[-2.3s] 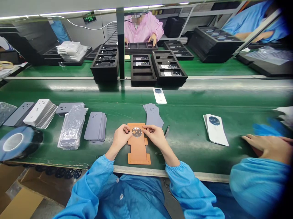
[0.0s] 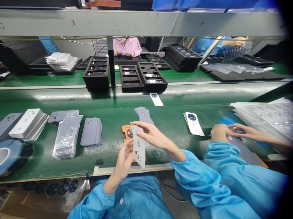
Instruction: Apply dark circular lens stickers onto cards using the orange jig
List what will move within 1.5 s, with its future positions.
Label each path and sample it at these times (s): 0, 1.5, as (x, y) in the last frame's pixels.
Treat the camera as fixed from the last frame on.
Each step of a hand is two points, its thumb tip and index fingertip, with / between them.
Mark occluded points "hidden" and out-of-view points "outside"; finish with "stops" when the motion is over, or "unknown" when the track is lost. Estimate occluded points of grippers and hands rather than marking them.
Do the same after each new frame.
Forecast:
right hand: (135, 132)/(130, 124) (141, 137)/(135, 126)

